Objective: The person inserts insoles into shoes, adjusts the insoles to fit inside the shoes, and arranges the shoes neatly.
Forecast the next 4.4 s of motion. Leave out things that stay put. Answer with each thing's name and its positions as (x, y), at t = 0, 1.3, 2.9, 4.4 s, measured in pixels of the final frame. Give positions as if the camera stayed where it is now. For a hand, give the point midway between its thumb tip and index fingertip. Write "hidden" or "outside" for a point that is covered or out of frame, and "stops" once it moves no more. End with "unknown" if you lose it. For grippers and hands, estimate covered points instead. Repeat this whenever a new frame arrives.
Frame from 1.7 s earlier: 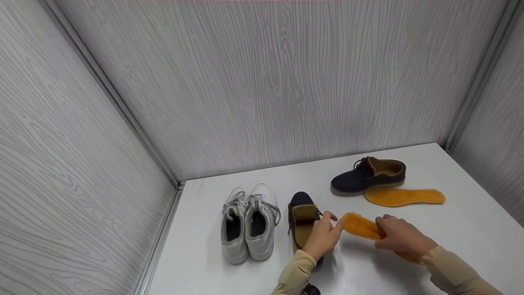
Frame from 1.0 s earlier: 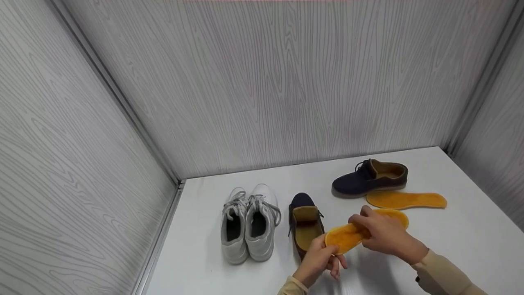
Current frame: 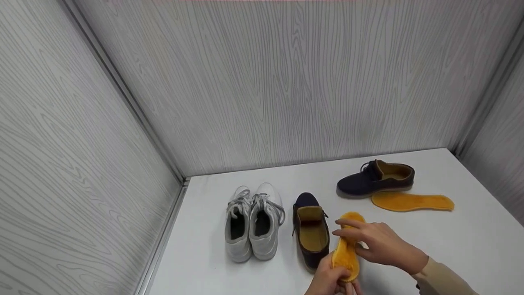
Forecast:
orange insole: (347, 246) (339, 244) (329, 266) (321, 253)
left hand: (346, 259) (347, 269) unknown
right hand: (338, 236) (337, 215) (310, 237) (313, 252)

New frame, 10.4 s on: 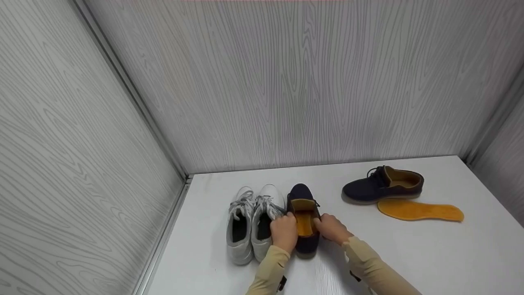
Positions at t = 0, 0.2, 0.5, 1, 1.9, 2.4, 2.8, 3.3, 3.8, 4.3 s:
left hand: (288, 216) (287, 217) (287, 217) (288, 216) (333, 196) (368, 203) (383, 207) (393, 210) (389, 214) (384, 202)
right hand: (314, 219) (315, 220) (314, 219) (314, 220) (369, 199) (410, 192) (409, 187) (402, 191) (399, 188) (387, 189)

